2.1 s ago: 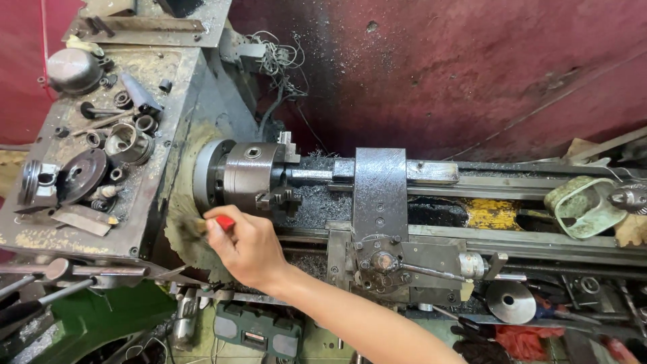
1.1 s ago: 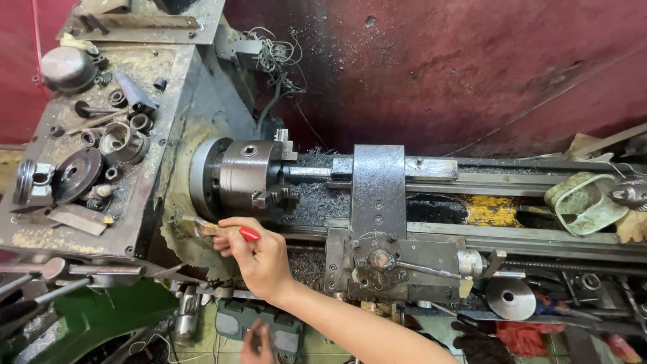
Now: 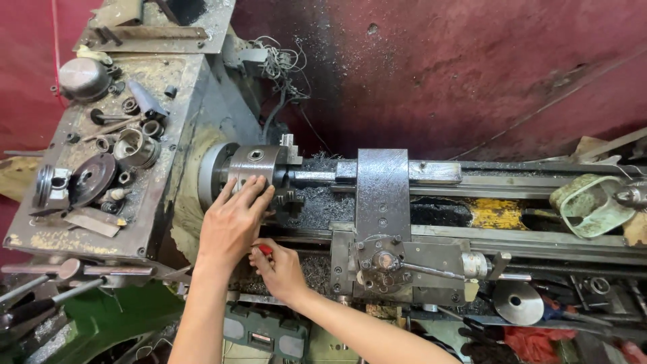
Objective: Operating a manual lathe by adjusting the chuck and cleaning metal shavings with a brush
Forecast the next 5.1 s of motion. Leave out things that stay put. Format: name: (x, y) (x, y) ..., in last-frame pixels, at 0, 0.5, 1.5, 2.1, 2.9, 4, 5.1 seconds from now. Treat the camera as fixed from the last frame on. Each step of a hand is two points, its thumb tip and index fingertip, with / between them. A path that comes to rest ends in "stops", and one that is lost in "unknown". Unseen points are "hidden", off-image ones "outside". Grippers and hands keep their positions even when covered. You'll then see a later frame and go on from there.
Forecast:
red-handled brush: (261, 250) (261, 248) (260, 250) (261, 248) (262, 252) (262, 249) (232, 247)
steel lathe chuck: (259, 182) (258, 183) (257, 179) (258, 181) (256, 179) (251, 188) (250, 192)
left hand: (257, 206)/(270, 185) (260, 209)/(275, 189) (280, 201)/(285, 193) (289, 210)/(289, 185) (308, 203)/(283, 201) (275, 172)/(270, 166) (279, 180)/(269, 166)
right hand: (253, 251)/(251, 247) (254, 248)/(252, 247) (254, 251)/(249, 247) (255, 248)/(251, 244) (255, 252)/(252, 252) (253, 251)/(250, 241) (303, 232)/(296, 232)

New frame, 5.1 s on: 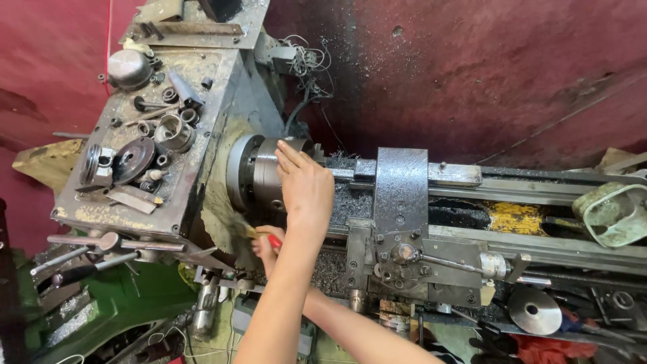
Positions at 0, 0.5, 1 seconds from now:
right hand: (326, 225)/(318, 225) (352, 233)/(343, 232) (355, 233)/(344, 232)

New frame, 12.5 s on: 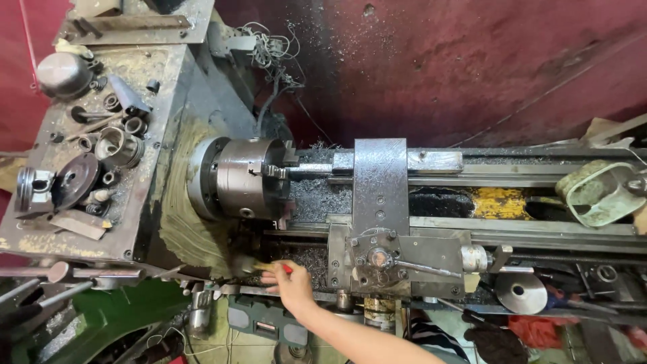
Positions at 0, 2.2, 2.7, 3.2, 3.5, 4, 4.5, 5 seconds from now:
red-handled brush: (263, 266) (216, 220) (216, 158) (212, 169) (209, 155) (200, 137) (217, 133) (212, 119)
right hand: (276, 267)/(271, 265) (224, 218)/(220, 216) (218, 164)/(213, 158) (227, 170)/(213, 171) (199, 155)/(215, 171) (194, 138)/(207, 140) (198, 141)/(220, 135) (191, 127)/(218, 125)

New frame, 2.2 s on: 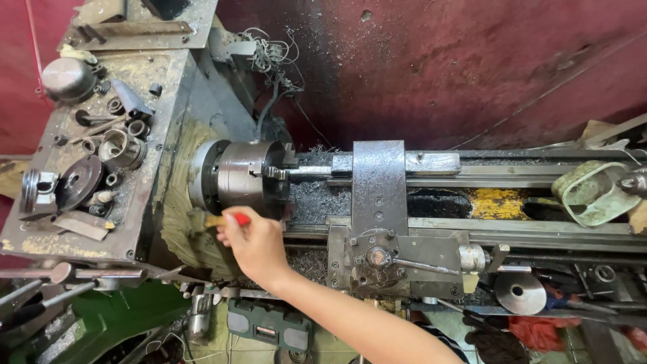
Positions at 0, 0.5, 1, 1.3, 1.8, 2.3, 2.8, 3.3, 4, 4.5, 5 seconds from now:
red-handled brush: (216, 220) (216, 159) (213, 169) (210, 156) (202, 139) (218, 135) (213, 121) (190, 128) (198, 132) (197, 124) (199, 124)
steel lathe chuck: (252, 179) (252, 179) (252, 179) (252, 179) (252, 179) (252, 179) (250, 186) (245, 183) (240, 180) stops
right hand: (225, 219)/(220, 217) (219, 165)/(214, 160) (227, 170)/(214, 172) (200, 156)/(216, 172) (195, 140)/(208, 142) (199, 143)/(221, 137) (193, 130)/(219, 127) (173, 140)/(202, 133) (188, 143)/(203, 131) (178, 130)/(205, 126) (181, 133)/(206, 127)

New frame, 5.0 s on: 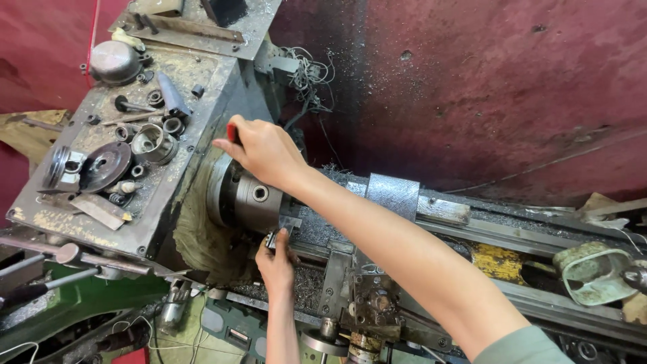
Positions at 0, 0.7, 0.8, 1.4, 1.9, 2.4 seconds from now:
red-handled brush: (233, 136) (215, 151) (213, 164) (208, 173) (217, 160) (222, 152)
right hand: (214, 143)/(237, 139) (204, 159)/(225, 153) (207, 171)/(224, 164) (203, 181)/(219, 172) (210, 168)/(223, 160) (220, 154)/(230, 151)

